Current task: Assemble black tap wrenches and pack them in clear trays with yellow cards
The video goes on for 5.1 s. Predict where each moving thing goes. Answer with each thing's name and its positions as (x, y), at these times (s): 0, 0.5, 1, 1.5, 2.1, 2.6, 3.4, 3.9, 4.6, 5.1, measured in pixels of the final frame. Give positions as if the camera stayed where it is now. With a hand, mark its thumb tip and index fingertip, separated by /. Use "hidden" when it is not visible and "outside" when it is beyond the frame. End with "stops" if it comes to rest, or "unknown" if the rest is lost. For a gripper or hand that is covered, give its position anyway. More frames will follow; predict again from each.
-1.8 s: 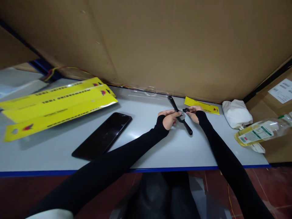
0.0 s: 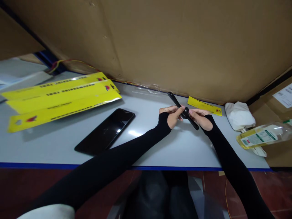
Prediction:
black two-handled tap wrench: (184, 113) (184, 113) (186, 116) (186, 118) (186, 119) (185, 119) (186, 119) (186, 122) stops
small silver screw: hidden (196, 113) (195, 112) (190, 114) (189, 116) (187, 116) (189, 117) (190, 118) stops
left hand: (187, 106)/(184, 109) (187, 107)/(184, 111) (190, 110)/(187, 113) (191, 113)/(189, 117) (191, 113)/(187, 118) (187, 113)/(187, 117) (187, 112)/(187, 116) (189, 115)/(188, 119) (191, 117)/(189, 119) (189, 115)/(189, 118)
right hand: (189, 111)/(188, 112) (194, 116)/(193, 113) (194, 112)/(194, 113) (187, 118)/(191, 117) (187, 114)/(195, 118) (187, 115)/(194, 123) (191, 119)/(186, 113) (190, 120)/(187, 117) (187, 120)/(195, 120) (188, 122)/(196, 124)

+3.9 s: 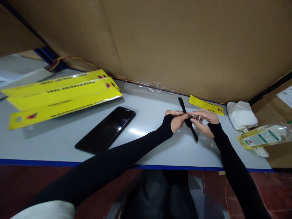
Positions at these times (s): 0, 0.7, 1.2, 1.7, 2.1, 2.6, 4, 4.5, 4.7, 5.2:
small silver screw: (191, 117) (192, 119) (191, 118) (191, 119) (191, 118) (193, 120) (194, 123) (192, 120) (191, 121) (191, 117)
left hand: (190, 114)/(189, 118) (192, 115)/(191, 118) (190, 114)/(190, 117) (191, 114)/(190, 117) (191, 115)/(191, 118) (192, 115)/(191, 119) (195, 118)/(193, 121) (191, 115)/(190, 118) (191, 116)/(190, 120) (191, 113)/(189, 118)
right hand: (191, 119)/(188, 115) (188, 119)/(196, 119) (189, 121)/(197, 123) (188, 122)/(196, 126) (189, 120)/(196, 124) (192, 118)/(197, 123) (195, 121)/(199, 124) (191, 123)/(193, 120) (191, 122)/(193, 122) (189, 120)/(194, 118)

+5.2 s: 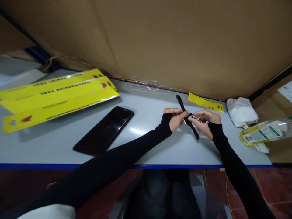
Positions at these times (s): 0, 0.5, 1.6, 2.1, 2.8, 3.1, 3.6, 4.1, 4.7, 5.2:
black two-handled tap wrench: (188, 119) (187, 118) (188, 119) (187, 117) (189, 119) (189, 119) (188, 119) (188, 118) (188, 126) (185, 125)
small silver screw: (191, 116) (190, 116) (191, 117) (189, 117) (191, 117) (192, 117) (191, 116) (191, 119) (191, 124) hidden
left hand: (190, 111)/(189, 116) (191, 112)/(188, 116) (191, 113)/(190, 114) (191, 111)/(187, 114) (194, 114)/(189, 116) (194, 113)/(189, 115) (192, 112)/(187, 116) (191, 112)/(187, 115) (192, 118)/(184, 124) (190, 117)/(183, 124)
right hand: (188, 118)/(194, 116) (192, 118)/(190, 116) (194, 115)/(190, 115) (192, 120)/(193, 119) (189, 119)/(190, 118) (191, 119)/(190, 117) (188, 116)/(192, 118) (193, 116)/(187, 115) (198, 121)/(193, 121) (197, 122)/(193, 121)

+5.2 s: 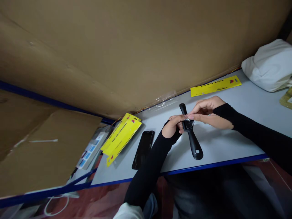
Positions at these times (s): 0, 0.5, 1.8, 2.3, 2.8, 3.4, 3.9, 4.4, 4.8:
black two-handled tap wrench: (188, 125) (177, 127) (188, 127) (187, 124) (187, 116) stops
left hand: (187, 115)/(187, 124) (183, 120)/(186, 125) (192, 124)/(198, 129) (190, 113)/(189, 119) (186, 105)/(184, 111) (189, 111)/(184, 112) (186, 112)/(183, 112) stops
right hand: (186, 120)/(189, 119) (175, 125)/(178, 120) (178, 128)/(190, 122) (186, 122)/(188, 117) (190, 112)/(189, 112) (187, 116)/(194, 115) (190, 119)/(192, 114) (191, 123)/(194, 117) (189, 120)/(188, 112)

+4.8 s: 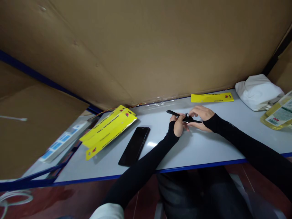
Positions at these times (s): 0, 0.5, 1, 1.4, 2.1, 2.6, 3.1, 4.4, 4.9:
black two-handled tap wrench: (187, 119) (188, 117) (187, 117) (189, 121) (188, 119) (190, 122) (194, 122) stops
small silver screw: (188, 115) (190, 116) (189, 115) (189, 115) (189, 117) (192, 118) (196, 119) hidden hidden
left hand: (186, 115)/(182, 114) (189, 113)/(183, 113) (188, 112)/(181, 114) (190, 115)/(183, 115) (189, 116)/(183, 115) (191, 116)/(185, 115) (194, 117)/(190, 117) (195, 115)/(187, 115) (194, 115)/(187, 115)
right hand: (189, 123)/(189, 115) (189, 119)/(188, 112) (190, 116)/(188, 117) (192, 119)/(188, 118) (196, 122)/(192, 119) (190, 117)/(189, 118) (190, 112)/(196, 116) (193, 118)/(192, 118) (199, 110)/(196, 110)

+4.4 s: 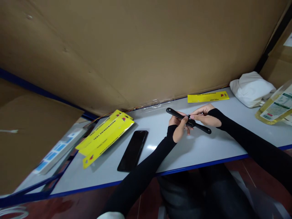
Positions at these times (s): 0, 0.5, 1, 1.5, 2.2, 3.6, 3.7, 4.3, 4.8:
small silver screw: hidden hidden (193, 109) (189, 116) (189, 117) stops
right hand: (189, 118)/(189, 118) (195, 110)/(192, 110) (191, 113)/(191, 109) (191, 115)/(188, 113) (189, 120)/(190, 121) (193, 121)/(187, 119) (192, 122)/(188, 119) (192, 120)/(196, 123) (192, 124)/(198, 127)

